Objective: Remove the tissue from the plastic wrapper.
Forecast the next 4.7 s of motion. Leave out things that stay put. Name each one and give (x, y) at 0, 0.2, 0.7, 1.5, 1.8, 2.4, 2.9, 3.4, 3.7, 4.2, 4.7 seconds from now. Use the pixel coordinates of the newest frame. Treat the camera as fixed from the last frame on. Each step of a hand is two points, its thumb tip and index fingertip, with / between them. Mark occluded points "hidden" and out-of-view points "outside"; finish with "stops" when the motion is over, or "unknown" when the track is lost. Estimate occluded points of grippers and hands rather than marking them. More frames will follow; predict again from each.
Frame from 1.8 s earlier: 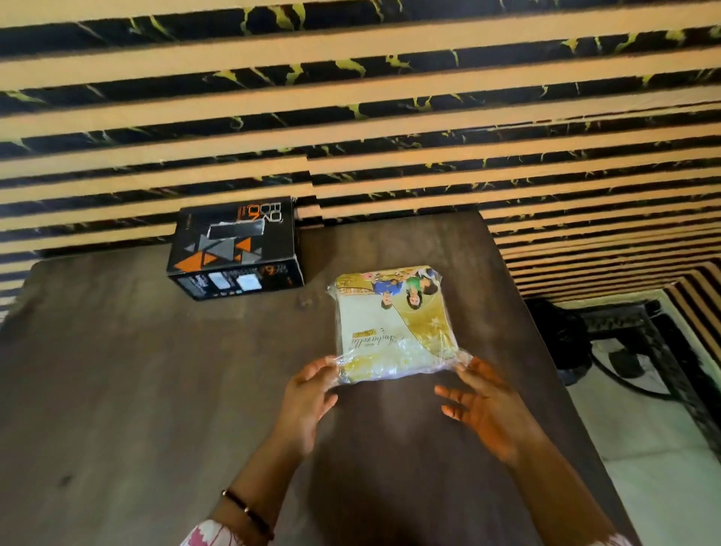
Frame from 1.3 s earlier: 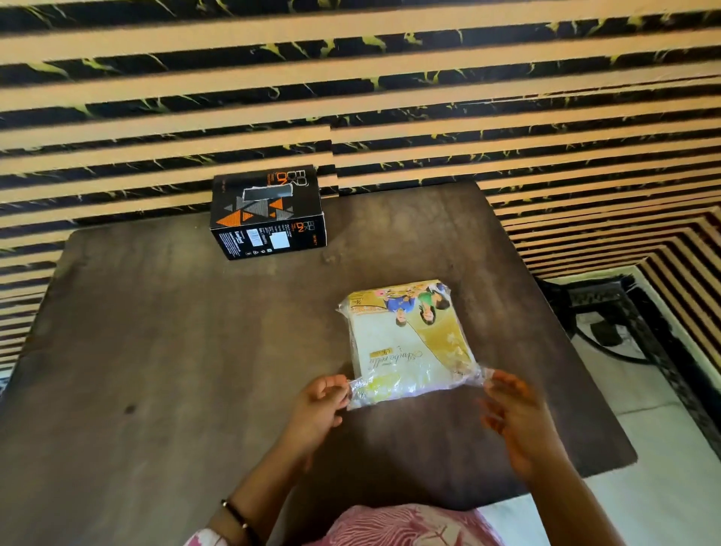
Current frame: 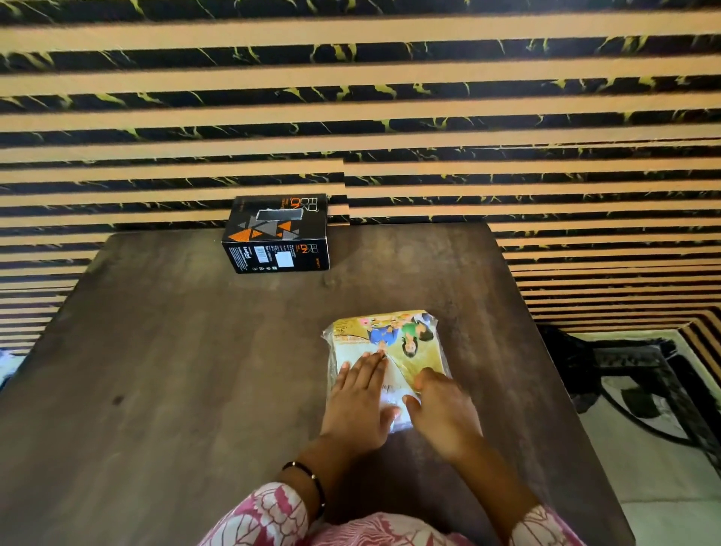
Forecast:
printed clear plastic wrapper: (388, 367) (388, 367) (389, 367) (389, 370) (387, 373) (394, 339) (394, 347) stops
stack of white tissues with orange border: (388, 367) (388, 367) (389, 367) (389, 370) (387, 373) (393, 339) stops
left hand: (396, 412)/(379, 370) (398, 406)/(383, 352) (396, 407)/(382, 352) (397, 408)/(383, 355) (393, 440)/(377, 365) (388, 396)/(381, 336) (402, 413)/(401, 376) (392, 388)/(389, 384) (398, 372)/(395, 369) (411, 379)/(408, 370) (425, 380)/(422, 375)
right hand: (405, 389)/(416, 378) (399, 394)/(407, 387) (399, 386)/(403, 376) (407, 391)/(406, 394) (402, 416)/(405, 395) (416, 390)/(405, 376) (427, 452)/(417, 452) (421, 434)/(415, 434) (408, 414)/(392, 409) (404, 393)/(398, 379) (414, 377)/(408, 367)

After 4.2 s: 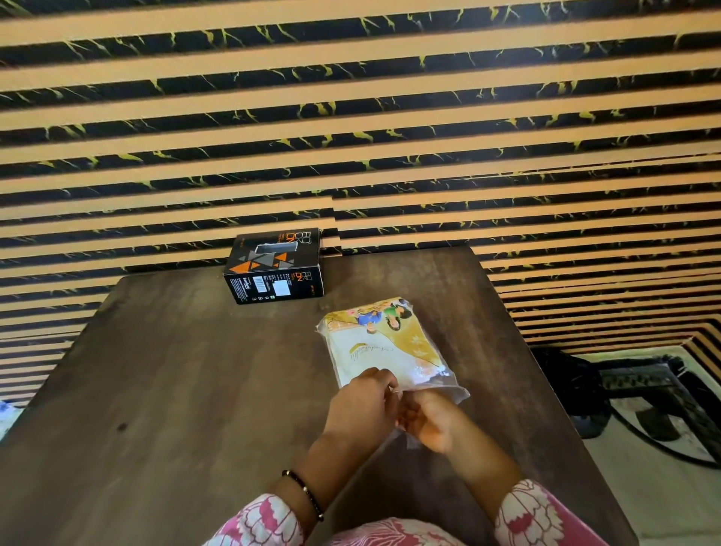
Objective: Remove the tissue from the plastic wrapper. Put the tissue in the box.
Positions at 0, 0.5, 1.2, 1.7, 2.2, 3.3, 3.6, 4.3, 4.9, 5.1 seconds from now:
printed clear plastic wrapper: (383, 356) (384, 358) (391, 363) (388, 362) (395, 376) (400, 405) (399, 405) (335, 394) (340, 396) (332, 393)
stack of white tissues with orange border: (382, 348) (381, 350) (382, 358) (380, 357) (390, 375) (414, 404) (415, 404) (494, 387) (477, 383) (477, 383)
left hand: (399, 383)/(396, 377) (410, 381)/(409, 379) (424, 382)/(425, 378) (426, 383)/(426, 378) (399, 370)/(398, 371) (360, 431)/(374, 366) (355, 442)/(357, 369) (352, 444)/(309, 390) (333, 400)/(305, 364) (335, 424)/(315, 383)
right hand: (396, 402)/(389, 389) (404, 386)/(399, 377) (419, 369)/(405, 364) (405, 369)/(404, 382) (407, 389)/(406, 387) (423, 401)/(425, 398) (428, 402)/(428, 387) (490, 395)/(484, 393) (415, 399)/(406, 404) (344, 419)/(350, 384)

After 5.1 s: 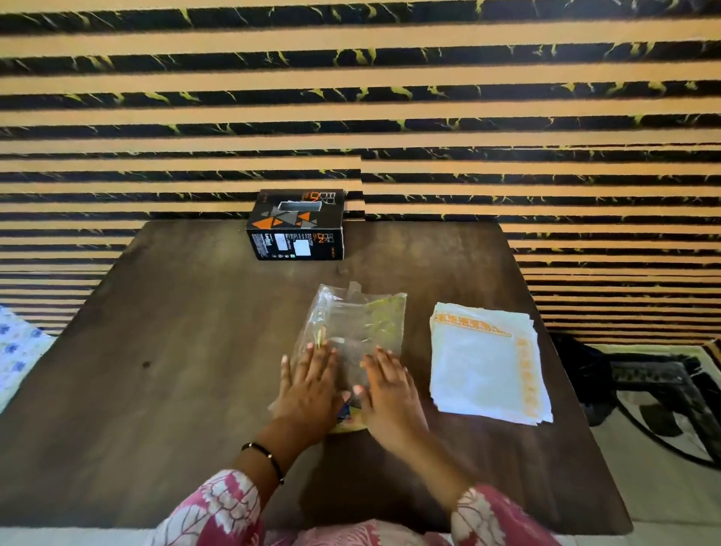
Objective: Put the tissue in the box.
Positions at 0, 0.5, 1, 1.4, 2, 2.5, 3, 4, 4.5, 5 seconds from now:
printed clear plastic wrapper: (349, 355) (303, 368) (198, 352) (164, 340) stops
black box with orange triangles: (296, 223) (296, 223) (296, 223) (296, 223) (299, 216) (310, 242) (309, 303) (306, 341) stops
left hand: (349, 384)/(331, 343) (292, 399)/(276, 389) (178, 378)/(174, 347) (151, 351)/(150, 325) (259, 240)/(248, 222) (270, 271)/(263, 250) (248, 343)/(240, 307) (332, 337)/(336, 301) (340, 331)/(343, 292) (341, 329)/(344, 290)
right hand: (358, 380)/(366, 348) (319, 420)/(332, 392) (213, 387)/(215, 355) (180, 347)/(174, 343) (328, 225)/(338, 230) (334, 263)/(345, 253) (346, 344)/(360, 327) (376, 340)/(376, 328) (361, 327)/(367, 290) (388, 317)/(393, 309)

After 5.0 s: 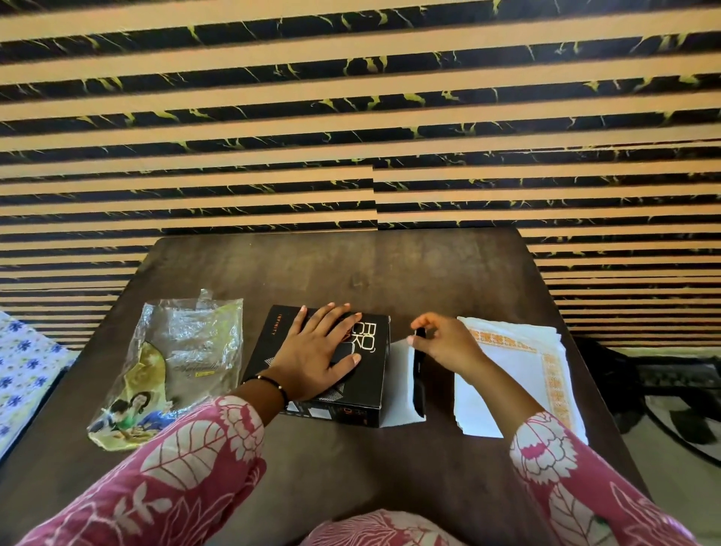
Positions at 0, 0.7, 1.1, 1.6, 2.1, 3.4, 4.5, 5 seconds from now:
stack of white tissues with orange border: (520, 377) (520, 377) (520, 377) (520, 377) (520, 377) (514, 374) (390, 349) (423, 364)
black box with orange triangles: (321, 364) (318, 366) (315, 370) (313, 368) (316, 365) (319, 381) (317, 403) (317, 403)
left hand: (357, 352)/(358, 310) (350, 346)/(352, 313) (375, 374)/(354, 318) (378, 418)/(370, 335) stops
right hand: (405, 337)/(409, 327) (422, 414)/(399, 419) (382, 444)/(357, 433) (398, 395)/(382, 385) (387, 333)/(375, 319) (489, 462)/(482, 388) (432, 417)/(405, 356) unknown

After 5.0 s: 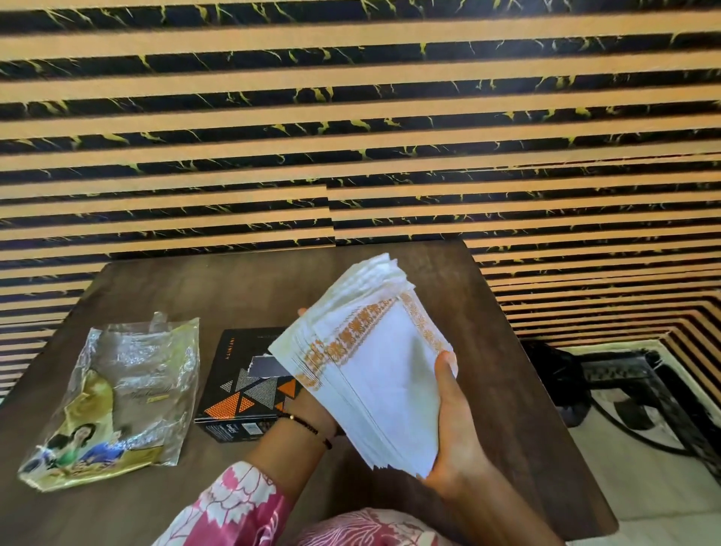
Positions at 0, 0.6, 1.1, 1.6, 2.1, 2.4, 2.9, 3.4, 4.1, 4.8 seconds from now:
stack of white tissues with orange border: (378, 361) (414, 376) (408, 364) (426, 370) (409, 431) (402, 403) (410, 400) (396, 428) (394, 400) (390, 396)

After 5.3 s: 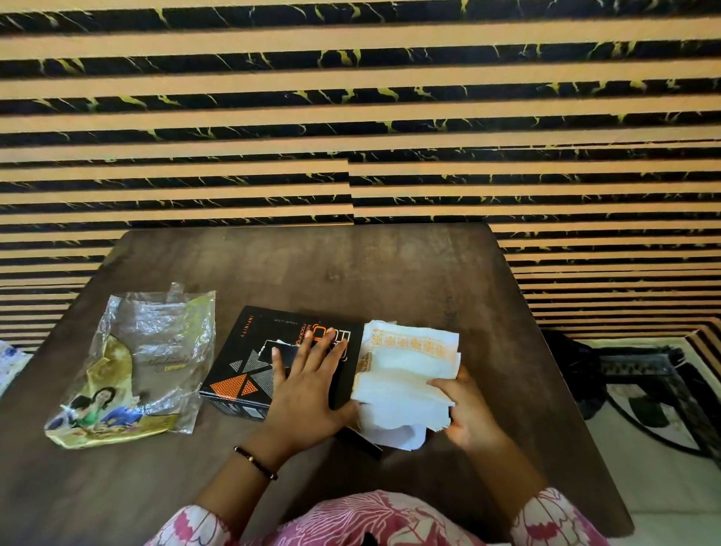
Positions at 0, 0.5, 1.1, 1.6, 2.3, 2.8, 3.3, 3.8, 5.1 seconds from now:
stack of white tissues with orange border: (406, 379) (403, 387) (394, 390) (386, 385) (387, 391) (383, 388) (384, 384) (382, 385) hidden
left hand: (361, 400)/(343, 332) (358, 394)/(344, 333) (355, 400)/(343, 337) (355, 398)/(340, 337) (351, 421)/(338, 352) (348, 426)/(336, 357) (351, 421)/(336, 354) (354, 412)/(337, 348) (363, 389)/(337, 347)
right hand: (425, 378)/(421, 359) (417, 398)/(415, 361) (428, 401)/(419, 379) (420, 392)/(406, 376) (359, 392)/(348, 355) (346, 395)/(342, 372) (383, 411)/(363, 387) (417, 386)/(408, 380) (353, 399)/(337, 376)

